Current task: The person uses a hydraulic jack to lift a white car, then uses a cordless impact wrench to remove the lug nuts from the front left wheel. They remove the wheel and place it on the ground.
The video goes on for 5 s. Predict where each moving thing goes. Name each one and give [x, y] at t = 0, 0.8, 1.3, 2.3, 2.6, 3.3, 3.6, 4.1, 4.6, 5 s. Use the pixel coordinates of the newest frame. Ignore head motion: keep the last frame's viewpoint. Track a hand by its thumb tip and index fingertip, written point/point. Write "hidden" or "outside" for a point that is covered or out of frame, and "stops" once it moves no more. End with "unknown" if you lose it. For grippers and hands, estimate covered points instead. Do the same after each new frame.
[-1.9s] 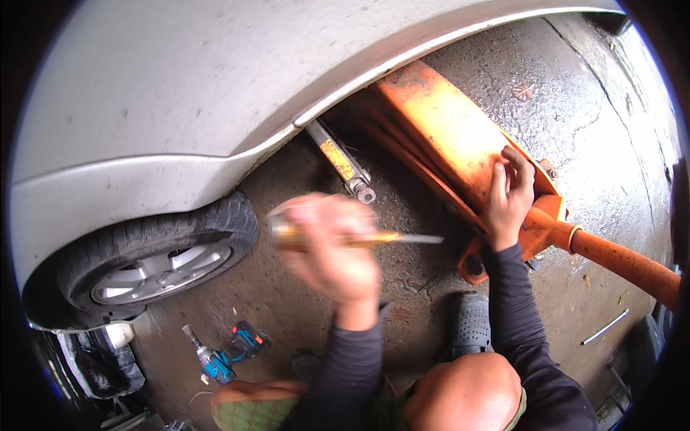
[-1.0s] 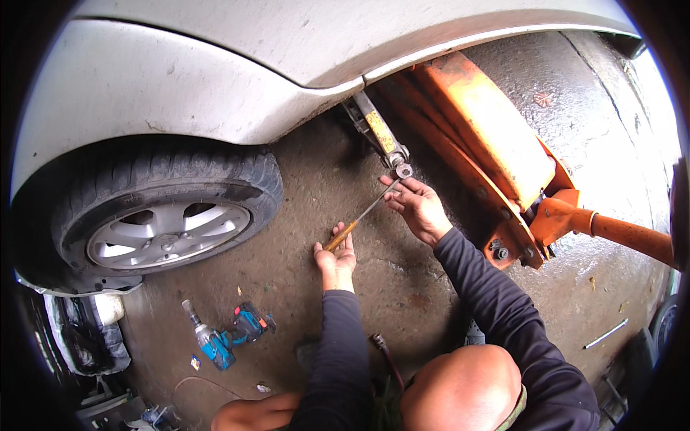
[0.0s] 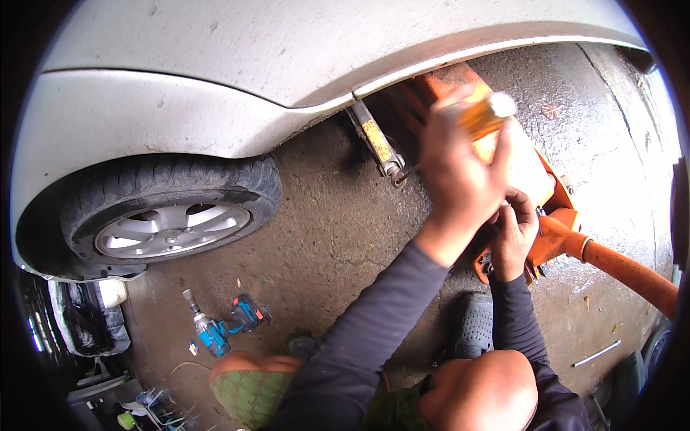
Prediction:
long screwdriver with amber handle: [472, 123] [331, 231] [349, 222] [483, 139] [451, 161] [336, 240] [342, 226] [354, 231] [332, 222] [343, 217]
left hand: [507, 127]/[477, 101] [277, 241]/[292, 240] [315, 234]/[335, 226] [518, 154]/[479, 116] [519, 146]/[502, 126] [294, 256]/[309, 247] [307, 242]/[325, 233] [323, 246]/[344, 233] [293, 231]/[303, 231] [302, 223]/[311, 224]
right hand: [502, 202]/[502, 192] [398, 207]/[386, 204] [385, 193]/[383, 194] [508, 200]/[530, 169] [508, 193]/[528, 166] [385, 204]/[379, 197] [388, 194]/[383, 183] [399, 202]/[404, 169] [423, 211]/[425, 181] [450, 206]/[450, 186]

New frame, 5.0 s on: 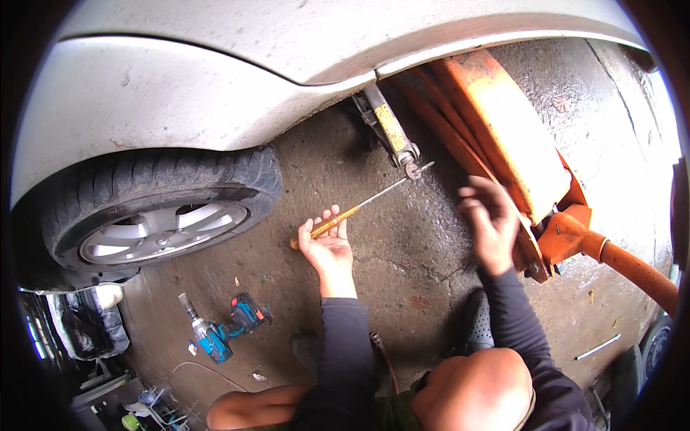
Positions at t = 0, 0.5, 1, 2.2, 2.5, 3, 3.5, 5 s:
long screwdriver with amber handle: [353, 211] [427, 132] [514, 129] [354, 219] [355, 216] [367, 227] [353, 236] [352, 215]
left hand: [307, 219]/[317, 220] [465, 118]/[448, 112] [557, 125]/[539, 103] [324, 228]/[341, 220] [327, 226]/[345, 213] [338, 239]/[355, 226] [318, 247]/[334, 243] [322, 219]/[324, 223]
right hand: [472, 202]/[472, 181] [507, 203]/[543, 153] [540, 184]/[553, 159] [404, 181]/[395, 176] [407, 189]/[403, 171] [417, 194]/[410, 172] [444, 213]/[436, 195] [545, 207]/[547, 199]

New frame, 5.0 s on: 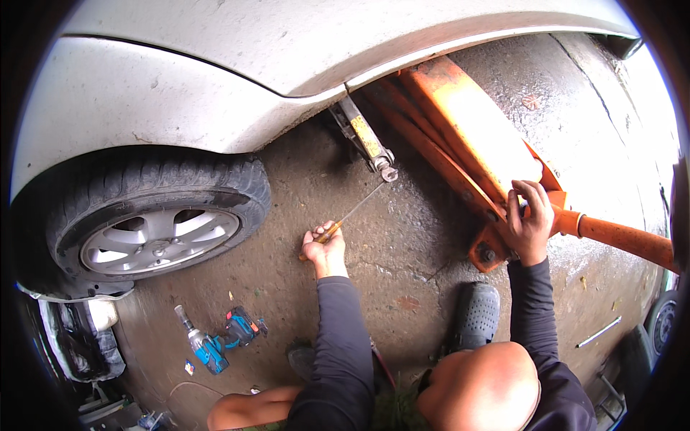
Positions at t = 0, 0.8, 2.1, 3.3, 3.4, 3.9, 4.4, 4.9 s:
long screwdriver with amber handle: [339, 224] [429, 134] [334, 226] [342, 184] [412, 135] [489, 132] [350, 221] [339, 221]
left hand: [310, 230]/[313, 233] [467, 130]/[450, 141] [283, 247]/[298, 244] [299, 193]/[340, 204] [429, 145]/[438, 141] [531, 121]/[514, 101] [288, 228]/[304, 231] [301, 234]/[319, 227]
right hand: [516, 193]/[517, 184] [518, 223]/[524, 214] [383, 189]/[374, 187] [502, 226]/[512, 199] [502, 234]/[517, 205] [506, 229]/[520, 215] [410, 192]/[401, 184] [371, 183]/[367, 182]

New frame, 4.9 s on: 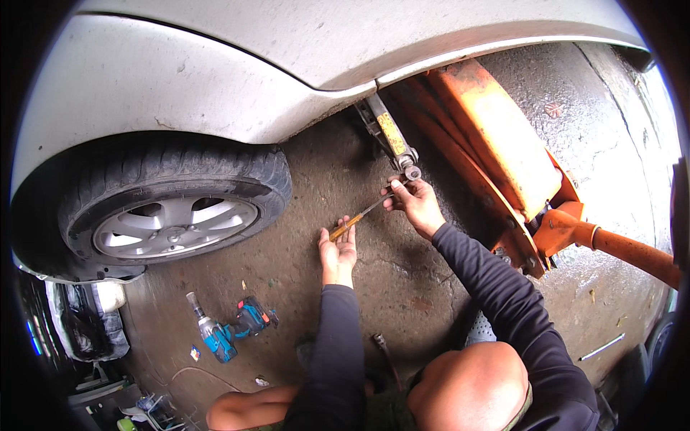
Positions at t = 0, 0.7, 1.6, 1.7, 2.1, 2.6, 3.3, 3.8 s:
long screwdriver with amber handle: [359, 218] [371, 205] [499, 110] [513, 112] [518, 158] [356, 231] [367, 231] [366, 229]
left hand: [320, 229]/[338, 223] [328, 218]/[336, 219] [530, 121]/[516, 80] [540, 117]/[520, 81] [607, 159]/[589, 152] [301, 246]/[312, 243] [329, 249]/[346, 246] [334, 245]/[353, 242]
right hand: [394, 182]/[390, 182] [536, 213]/[539, 203] [523, 229]/[535, 221] [521, 226]/[535, 219] [500, 233]/[507, 214] [404, 194]/[397, 197] [397, 187]/[396, 195] [396, 188]/[397, 196]

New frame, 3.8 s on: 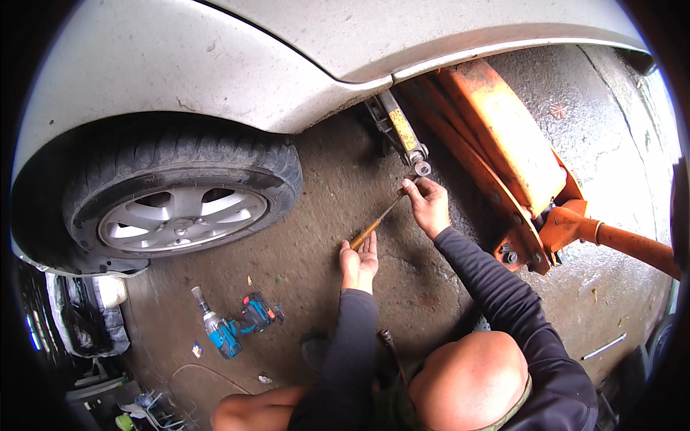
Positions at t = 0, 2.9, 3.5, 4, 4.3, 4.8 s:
long screwdriver with amber handle: [375, 224] [586, 148] [360, 217] [374, 223] [375, 222] [377, 227]
left hand: [342, 240]/[361, 237] [596, 147]/[581, 123] [300, 236]/[313, 233] [333, 241]/[355, 232] [338, 239]/[360, 232] [345, 244]/[354, 233]
right hand: [406, 183]/[407, 191] [529, 189]/[532, 178] [410, 185]/[403, 182] [410, 180]/[404, 177] [408, 179]/[403, 176] [441, 194]/[442, 176]

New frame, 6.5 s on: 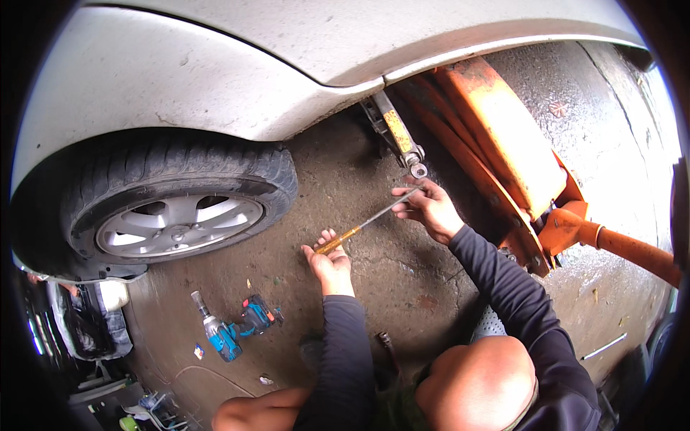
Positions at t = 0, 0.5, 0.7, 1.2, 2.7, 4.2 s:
long screwdriver with amber handle: [356, 230] [363, 225] [365, 222] [385, 216] [499, 146] [376, 220]
left hand: [299, 246]/[316, 242] [315, 246]/[334, 235] [324, 241]/[343, 231] [351, 235]/[363, 227] [563, 127]/[549, 116] [330, 238]/[340, 237]
right hand: [412, 194]/[405, 185] [403, 192]/[394, 183] [401, 192]/[394, 179] [422, 207]/[420, 197] [532, 220]/[541, 222] [443, 204]/[446, 192]

